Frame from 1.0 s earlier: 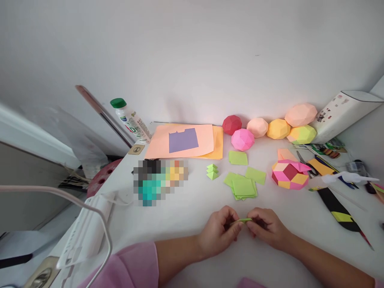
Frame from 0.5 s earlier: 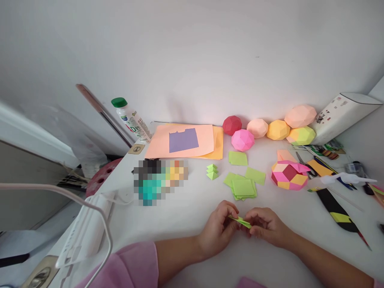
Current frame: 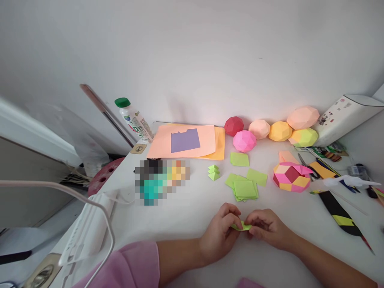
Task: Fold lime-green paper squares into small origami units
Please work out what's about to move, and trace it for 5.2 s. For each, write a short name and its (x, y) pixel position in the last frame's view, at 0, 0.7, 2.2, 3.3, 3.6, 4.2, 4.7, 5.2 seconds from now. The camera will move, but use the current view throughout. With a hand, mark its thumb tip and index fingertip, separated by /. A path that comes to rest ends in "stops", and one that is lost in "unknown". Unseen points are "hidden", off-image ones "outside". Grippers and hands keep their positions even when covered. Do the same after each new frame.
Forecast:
folded lime-green origami unit: (243, 227) (244, 223) (242, 218) (244, 216) (241, 214) (239, 215) (238, 215) (238, 220)
left hand: (237, 228)/(241, 231) (238, 230)/(241, 234) (243, 221)/(242, 225) (243, 217)/(239, 219) (243, 218)/(246, 227) (240, 215)/(246, 218) (240, 215)/(243, 213) (237, 212)/(241, 214)
right hand: (250, 229)/(248, 229) (250, 214)/(252, 223) (247, 222)/(248, 226) (253, 221)/(250, 222) (250, 222)/(245, 222) (245, 226)/(238, 225) (245, 226)/(240, 225) (243, 229)/(240, 222)

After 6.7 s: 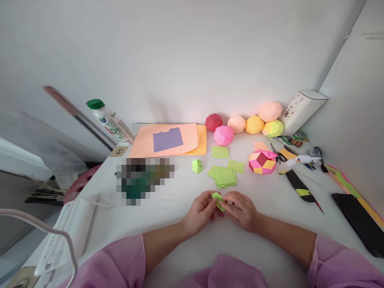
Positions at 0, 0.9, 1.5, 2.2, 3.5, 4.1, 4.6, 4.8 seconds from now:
folded lime-green origami unit: (218, 200) (219, 201) (219, 203) (221, 204) (225, 206) (223, 204) (223, 203) (221, 202)
left hand: (218, 198)/(220, 197) (219, 201)/(222, 201) (219, 204)/(225, 202) (221, 208)/(222, 203) (223, 211)/(219, 216) (221, 209)/(217, 215) (221, 207)/(217, 216) (219, 206)/(213, 214)
right hand: (226, 206)/(219, 204) (228, 208)/(221, 209) (226, 206)/(222, 204) (224, 205)/(222, 202) (229, 211)/(228, 212) (229, 209)/(226, 209) stops

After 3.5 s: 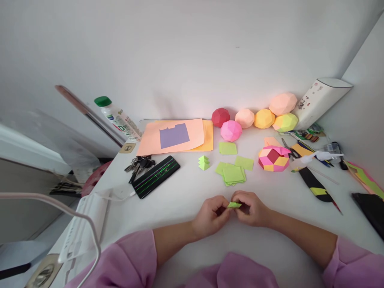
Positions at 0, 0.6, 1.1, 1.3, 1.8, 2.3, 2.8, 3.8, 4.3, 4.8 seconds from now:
folded lime-green origami unit: (234, 205) (232, 202) (231, 201) (230, 200) (230, 198) (229, 201) (229, 200) (229, 197) (232, 198) (234, 196)
left hand: (232, 209)/(228, 215) (230, 208)/(226, 213) (230, 206)/(226, 214) (228, 205)/(222, 212) (226, 199)/(230, 207) (229, 202)/(231, 195) (226, 204)/(231, 194) (227, 203)/(230, 190) (228, 206)/(232, 191) (228, 204)/(230, 206)
right hand: (238, 210)/(237, 211) (238, 207)/(236, 208) (239, 206)/(236, 208) (239, 206)/(238, 207) (237, 203)/(239, 205) (236, 208)/(231, 211) (236, 206)/(229, 207) (233, 203)/(235, 205) (233, 203)/(233, 204) (233, 200)/(235, 202)

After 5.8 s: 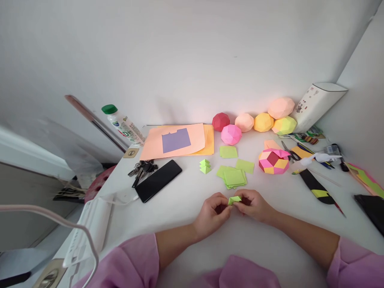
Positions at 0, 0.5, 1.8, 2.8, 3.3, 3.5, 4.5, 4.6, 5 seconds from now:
left hand: (232, 206)/(232, 210) (233, 207)/(226, 214) (234, 208)/(231, 208) (231, 203)/(230, 198) (232, 205)/(230, 197) (233, 208)/(232, 196) (234, 211)/(233, 202) (233, 210)/(232, 201) (232, 207)/(230, 199)
right hand: (234, 204)/(237, 205) (237, 210)/(238, 210) (235, 208)/(240, 213) (238, 210)/(234, 211) (237, 209)/(233, 209) (237, 207)/(235, 208) (239, 211)/(244, 213) (240, 210)/(244, 211) (236, 206)/(238, 206)

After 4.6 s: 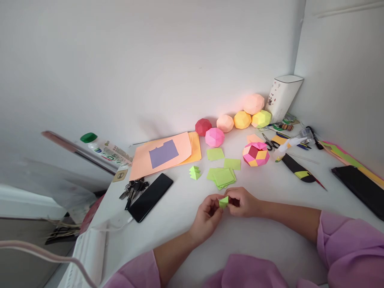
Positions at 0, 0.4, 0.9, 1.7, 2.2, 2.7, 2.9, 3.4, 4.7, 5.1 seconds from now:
folded lime-green origami unit: (224, 202) (221, 201) (222, 202) (221, 203) (220, 197) (217, 198) (211, 194) (194, 170) stops
left hand: (224, 208)/(222, 199) (222, 205)/(220, 198) (218, 200)/(220, 199) (215, 197)/(218, 199) (211, 196)/(216, 193) (238, 237)/(233, 202) (238, 237)/(233, 201) (238, 237)/(233, 202) stops
right hand: (231, 206)/(235, 207) (227, 203)/(229, 203) (229, 203)/(223, 198) (227, 199)/(227, 200) (227, 195)/(227, 197) (227, 195)/(225, 196) (218, 189)/(217, 190) (201, 176)/(201, 177) (226, 185)/(220, 177) (227, 183)/(222, 184)

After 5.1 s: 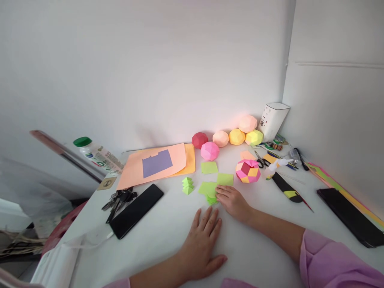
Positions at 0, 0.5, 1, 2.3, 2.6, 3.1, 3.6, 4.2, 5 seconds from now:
lime-green paper square: (212, 191) (213, 191) (214, 192) (209, 210) (209, 211) (210, 210) (211, 214) (207, 210) (210, 213)
left hand: (225, 260)/(225, 221) (220, 248)/(224, 224) (213, 233)/(220, 220) (210, 214)/(211, 206) (209, 213)/(210, 207) (206, 209)/(209, 207) (208, 214)/(209, 208) (201, 206)/(210, 214) (213, 216)/(212, 215)
right hand: (219, 198)/(214, 199) (220, 196)/(217, 199) (217, 197)/(220, 201) (214, 212)/(219, 214) (213, 212)/(218, 209) (213, 210)/(218, 211) (214, 206)/(217, 208) (217, 211)/(216, 210) (214, 210)/(215, 209)

